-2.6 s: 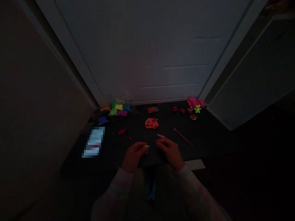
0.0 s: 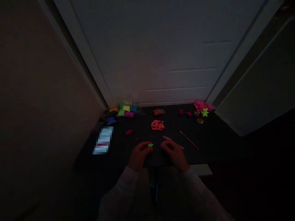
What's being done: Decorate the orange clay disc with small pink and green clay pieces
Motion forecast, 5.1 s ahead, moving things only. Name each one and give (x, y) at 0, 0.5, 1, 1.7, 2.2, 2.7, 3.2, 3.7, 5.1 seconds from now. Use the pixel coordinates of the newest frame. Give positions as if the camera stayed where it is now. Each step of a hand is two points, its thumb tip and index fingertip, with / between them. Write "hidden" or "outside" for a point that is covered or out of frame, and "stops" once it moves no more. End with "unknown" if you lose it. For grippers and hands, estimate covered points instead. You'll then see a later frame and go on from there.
oval green clay lump: (151, 145) (144, 134) stops
left hand: (152, 146)/(152, 143) (145, 136)/(146, 134) (144, 136)/(144, 132) (143, 136)/(143, 132) (143, 136)/(143, 133) (143, 136)/(143, 133) (143, 136)/(143, 133) (144, 136)/(144, 133) (159, 143)/(161, 143)
right hand: (161, 144)/(160, 146) (159, 148)/(157, 148) (160, 154)/(157, 148) (160, 161)/(158, 150) (160, 163)/(158, 150) (160, 161)/(158, 149) (161, 160)/(158, 149) (160, 163)/(158, 150) (164, 158)/(161, 146)

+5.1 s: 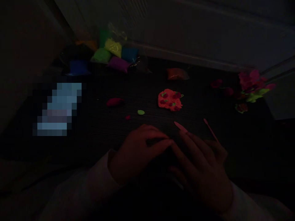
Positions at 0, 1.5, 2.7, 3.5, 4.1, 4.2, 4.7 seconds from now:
decorated orange clay disc: (170, 100) (170, 100) (170, 100) (172, 99) (175, 97) (175, 97) (170, 99)
left hand: (169, 142)/(173, 142) (175, 108)/(174, 108) (176, 110)/(175, 109) (177, 103)/(176, 102) (188, 107)/(187, 104) (188, 107)/(185, 102) (174, 111)/(174, 108)
right hand: (170, 165)/(168, 144) (179, 112)/(176, 108) (180, 112)/(177, 108) (182, 111)/(179, 103) (188, 110)/(184, 103) (188, 110)/(184, 105) (184, 108)/(182, 105)

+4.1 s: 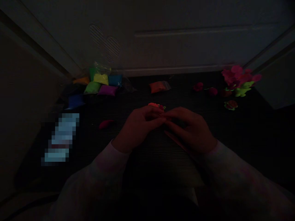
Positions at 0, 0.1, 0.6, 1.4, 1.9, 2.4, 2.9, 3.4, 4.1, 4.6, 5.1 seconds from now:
small dark pink clay piece: hidden hidden hidden hidden hidden (160, 123) (153, 125) (154, 130) hidden hidden hidden
left hand: (166, 120)/(167, 116) (166, 120)/(165, 114) (160, 123)/(160, 120) (154, 121)/(156, 119) (156, 121)/(157, 119) (157, 125)/(158, 122) (151, 128)/(153, 125) (152, 132)/(155, 129) (158, 127)/(160, 125) (158, 124)/(160, 123) (159, 123)/(160, 121)
right hand: (168, 122)/(161, 117) (168, 122)/(162, 119) (166, 119)/(164, 117) (164, 121)/(163, 119) (164, 122)/(163, 119) (168, 117)/(167, 114) (167, 118)/(166, 116) (166, 121)/(165, 118) (165, 124)/(164, 122) stops

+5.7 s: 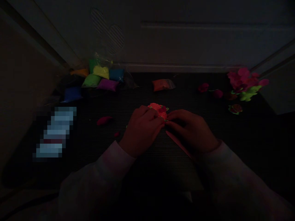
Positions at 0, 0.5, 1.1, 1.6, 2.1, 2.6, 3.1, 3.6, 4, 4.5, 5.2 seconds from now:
small green clay piece: (166, 120) (166, 121) (166, 122) (166, 121) (168, 118) (161, 137) (157, 144) (157, 144) (157, 144) (157, 144) (154, 162)
left hand: (164, 125)/(163, 123) (161, 125)/(162, 120) (163, 125)/(163, 122) (162, 125)/(162, 122) (160, 123)/(160, 119) (151, 113)/(154, 111) (164, 127)/(167, 122) (161, 124)/(162, 118) (155, 132)/(155, 130) (151, 142)/(153, 138) (150, 160)/(159, 161)
right hand: (168, 123)/(166, 122) (170, 125)/(165, 118) (169, 124)/(165, 121) (169, 123)/(166, 119) (172, 121)/(168, 118) (168, 138)/(166, 138) (172, 129)/(171, 122) (180, 119)/(179, 121) (173, 123)/(171, 125) (172, 129)/(172, 130) (162, 167)/(157, 164)

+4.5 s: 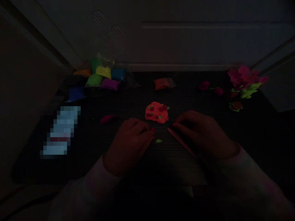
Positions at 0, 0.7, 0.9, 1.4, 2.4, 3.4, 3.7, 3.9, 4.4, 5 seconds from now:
small green clay piece: (159, 141) (157, 157) (155, 162) (148, 173) hidden hidden (155, 155) (156, 153) (157, 148) (158, 149)
pink plastic clay knife: (182, 142) (182, 142) (182, 142) (182, 142) (182, 142) (182, 142) (182, 142) (182, 142) (182, 141) (168, 156)
left hand: (153, 139)/(156, 135) (153, 155)/(162, 156) (158, 164)/(163, 169) (131, 140)/(161, 144) (121, 133)/(148, 124) (99, 136)/(118, 133) (101, 135)/(119, 134) (111, 140)/(122, 138) (154, 149)/(158, 143) (156, 152)/(158, 151)
right hand: (174, 126)/(173, 127) (165, 162)/(160, 159) (164, 175)/(156, 170) (154, 181)/(149, 178) (146, 197)/(140, 172) (158, 174)/(154, 151) (160, 173)/(154, 152) (161, 170)/(154, 151) (183, 146)/(182, 138) (171, 163)/(170, 160)

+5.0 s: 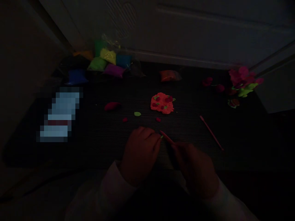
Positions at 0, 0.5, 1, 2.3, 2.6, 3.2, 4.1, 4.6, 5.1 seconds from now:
pink plastic clay knife: (172, 143) (170, 143) (170, 142) (189, 130) stops
left hand: (160, 140)/(161, 139) (161, 140)/(161, 139) (157, 137)/(160, 132) (148, 137)/(151, 132) stops
right hand: (175, 149)/(172, 148) (174, 150)/(172, 151) (172, 148)/(171, 154) (168, 136)/(166, 133) (168, 138)/(166, 136) (164, 139)/(167, 137) (167, 147)/(163, 136) (168, 148)/(164, 137) (170, 151)/(165, 139)

